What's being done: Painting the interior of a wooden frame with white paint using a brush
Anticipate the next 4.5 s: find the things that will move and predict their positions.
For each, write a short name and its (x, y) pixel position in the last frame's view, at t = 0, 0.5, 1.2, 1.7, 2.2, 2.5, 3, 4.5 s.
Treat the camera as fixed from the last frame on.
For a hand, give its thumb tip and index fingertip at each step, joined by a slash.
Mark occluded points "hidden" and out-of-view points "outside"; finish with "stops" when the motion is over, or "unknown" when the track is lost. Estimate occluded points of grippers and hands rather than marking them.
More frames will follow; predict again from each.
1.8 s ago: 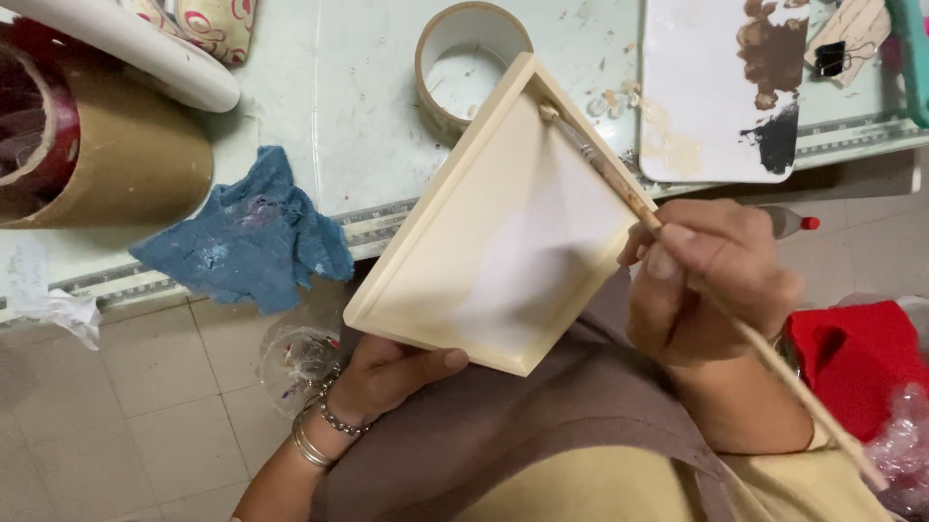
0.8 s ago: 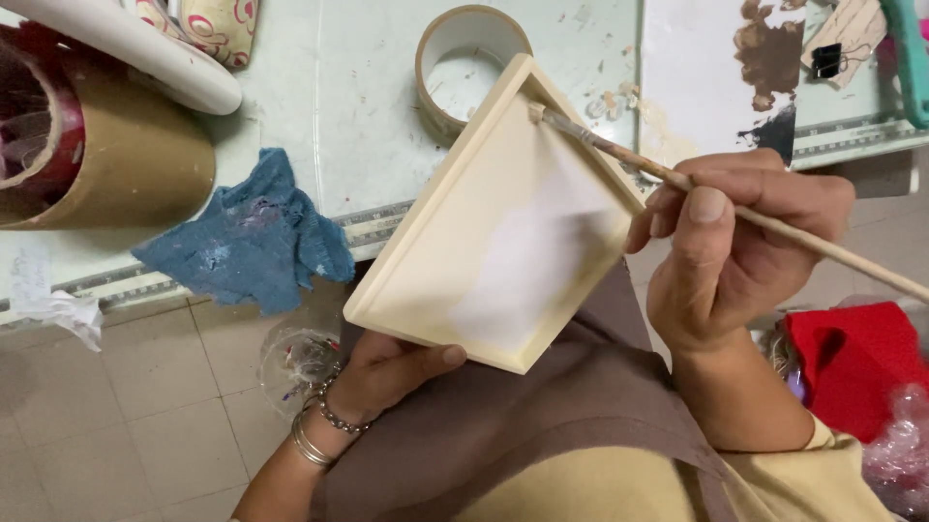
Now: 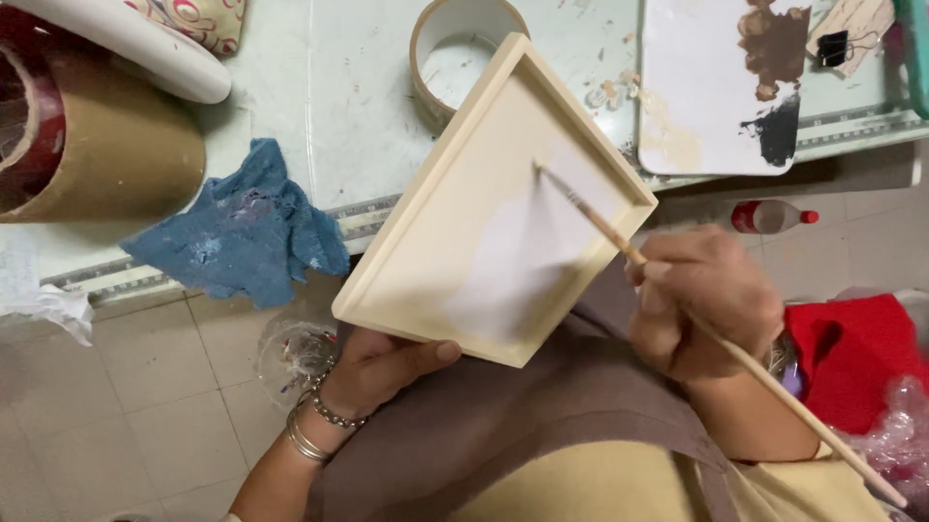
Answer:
cream wooden frame: (496, 212) (496, 202) (502, 204) (510, 210) (502, 209) (511, 212) (515, 209) (436, 225)
long wooden paintbrush: (714, 334) (663, 385) (735, 203) (622, 181) (604, 190) (633, 200) (614, 205) (897, 160)
left hand: (450, 351)/(458, 305) (450, 348)/(457, 296) (454, 351)/(462, 296) (466, 348)/(479, 293) (461, 339)/(488, 321) (462, 341)/(489, 317) (466, 341)/(489, 311) (307, 289)/(366, 207)
right hand: (658, 276)/(647, 283) (609, 333)/(625, 368) (612, 276)/(623, 295) (527, 248)/(543, 282) (516, 244)/(526, 285) (527, 250)/(545, 287) (530, 250)/(539, 292) (837, 142)/(824, 145)

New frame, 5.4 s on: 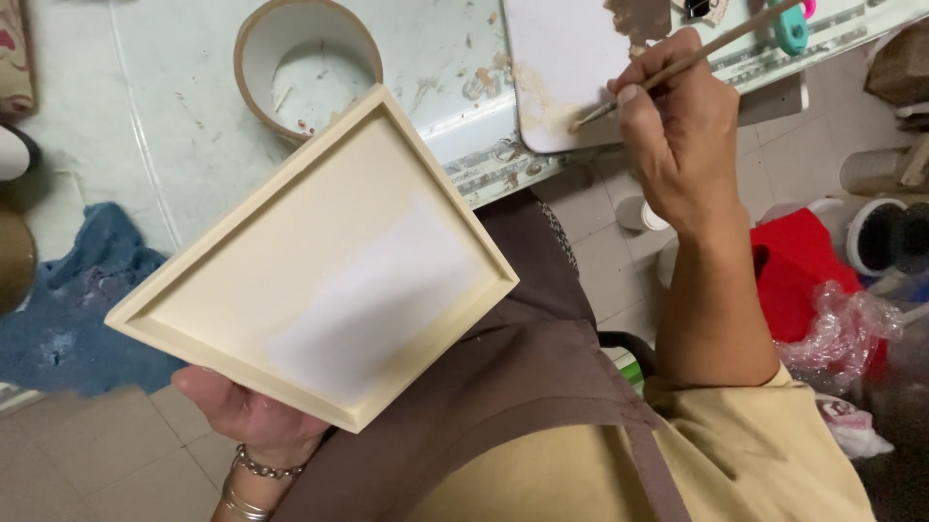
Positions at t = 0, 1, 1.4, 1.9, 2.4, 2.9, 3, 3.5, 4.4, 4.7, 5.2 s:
cream wooden frame: (328, 264) (343, 260) (336, 253) hidden hidden hidden hidden hidden (349, 235) (341, 239) (291, 246)
long wooden paintbrush: (690, 59) (678, 131) (599, 341) (549, 322) (537, 326) (529, 338) (511, 371) (521, 364) (571, 313) (505, 371) (714, 58)
left hand: (186, 381)/(242, 264) (212, 376)/(288, 294) (223, 377)/(293, 293) unknown
right hand: (630, 89)/(621, 85) (656, 137)/(641, 136) (504, 275)/(490, 265) (455, 280)/(452, 260) (449, 272)/(450, 257) (439, 272)/(440, 268) (418, 313)/(414, 314) (423, 309)/(415, 294) (469, 280)/(463, 269) (422, 332)/(415, 329) (652, 56)/(645, 53)

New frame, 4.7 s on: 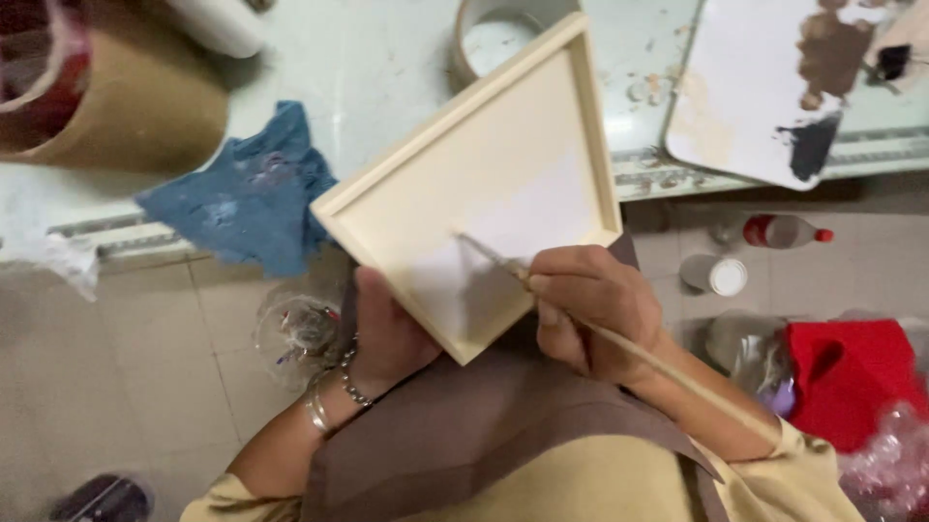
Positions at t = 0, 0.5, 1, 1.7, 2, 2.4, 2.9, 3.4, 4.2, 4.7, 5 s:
cream wooden frame: (482, 191) (436, 185) (434, 186) (461, 191) (468, 187) (467, 189) (471, 190) (474, 190) (473, 186) (466, 183) (462, 185)
long wooden paintbrush: (631, 348) outside (898, 92) (825, 105) (698, 298) (579, 375) (609, 366) (613, 384) (631, 338) (619, 343) (599, 337)
left hand: (333, 271)/(401, 200) (308, 272)/(361, 186) (308, 273)/(363, 196) (342, 270)/(420, 227) (362, 272)/(437, 223) (352, 270)/(446, 261) (356, 284)/(454, 249) (361, 279)/(447, 235) (356, 281)/(437, 230) (339, 271)/(437, 239) (334, 271)/(440, 240)
right hand: (555, 291)/(551, 285) (861, 95)/(853, 91) (841, 87)/(828, 88) (872, 96)/(829, 101) (648, 240)/(638, 222) (491, 323)/(488, 295) (486, 311)/(483, 299) (500, 327)/(494, 312) (573, 277)/(567, 288) (499, 315)/(508, 295) (519, 302)/(516, 288)

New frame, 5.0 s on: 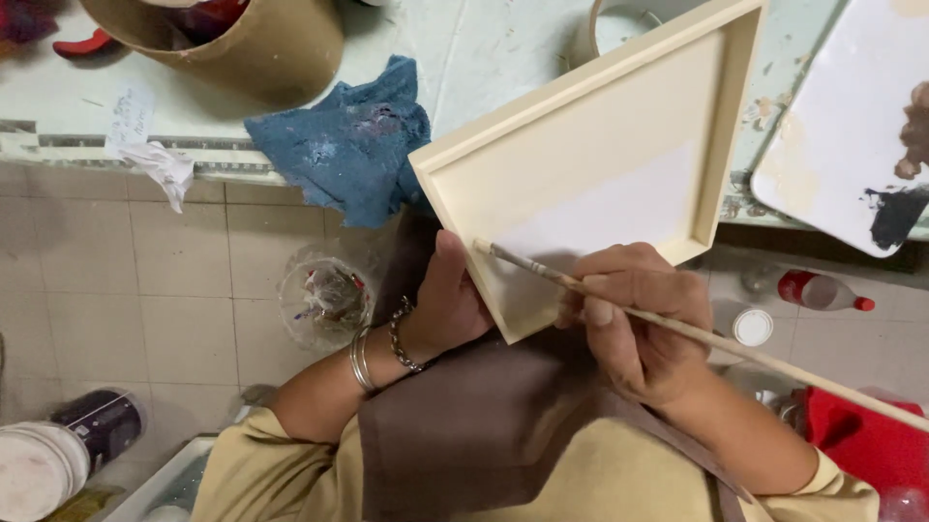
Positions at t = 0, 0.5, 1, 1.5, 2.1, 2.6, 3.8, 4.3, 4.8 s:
cream wooden frame: (584, 165) (581, 158) (574, 152) (571, 148) (564, 144) (564, 142) (569, 146) (505, 131) (505, 146)
long wooden paintbrush: (705, 336) (595, 382) (696, 346) (663, 224) (671, 212) (710, 289) (722, 359) outside outside
left hand: (435, 225)/(545, 215) (436, 214)/(543, 197) (429, 214)/(539, 183) (432, 216)/(537, 175) (429, 225)/(517, 166) (431, 222)/(518, 170) (433, 229)/(526, 178) (364, 211)/(416, 103) (375, 209)/(415, 107)
right hand: (629, 287)/(618, 276) (549, 364)/(549, 339) (588, 320)/(582, 310) (612, 226)/(611, 235) (623, 215)/(625, 233) (654, 269)/(634, 272) (630, 305)/(663, 315) outside outside

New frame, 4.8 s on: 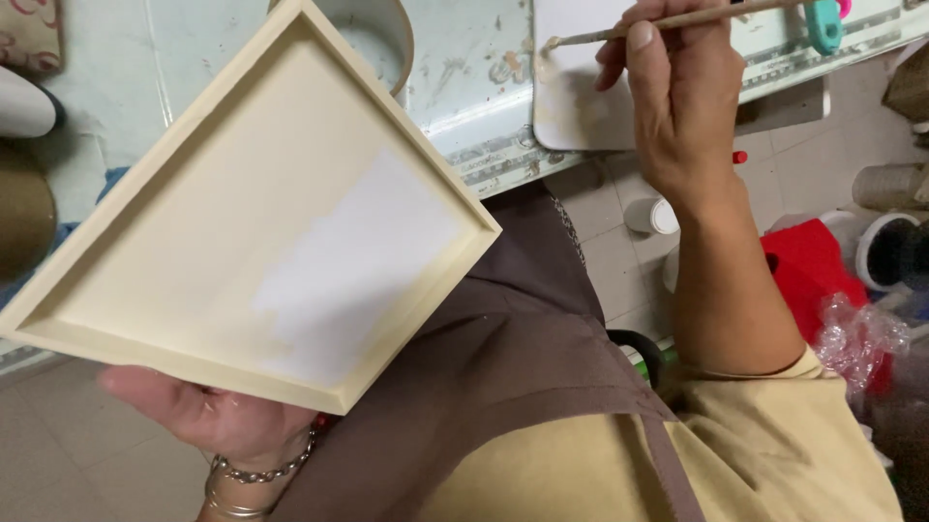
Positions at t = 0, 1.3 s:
cream wooden frame: (264, 225) (317, 222)
long wooden paintbrush: (704, 16) (536, 358)
left hand: (111, 383)/(143, 230) (200, 382)/(269, 274)
right hand: (647, 22)/(624, 34) (443, 295)/(438, 275)

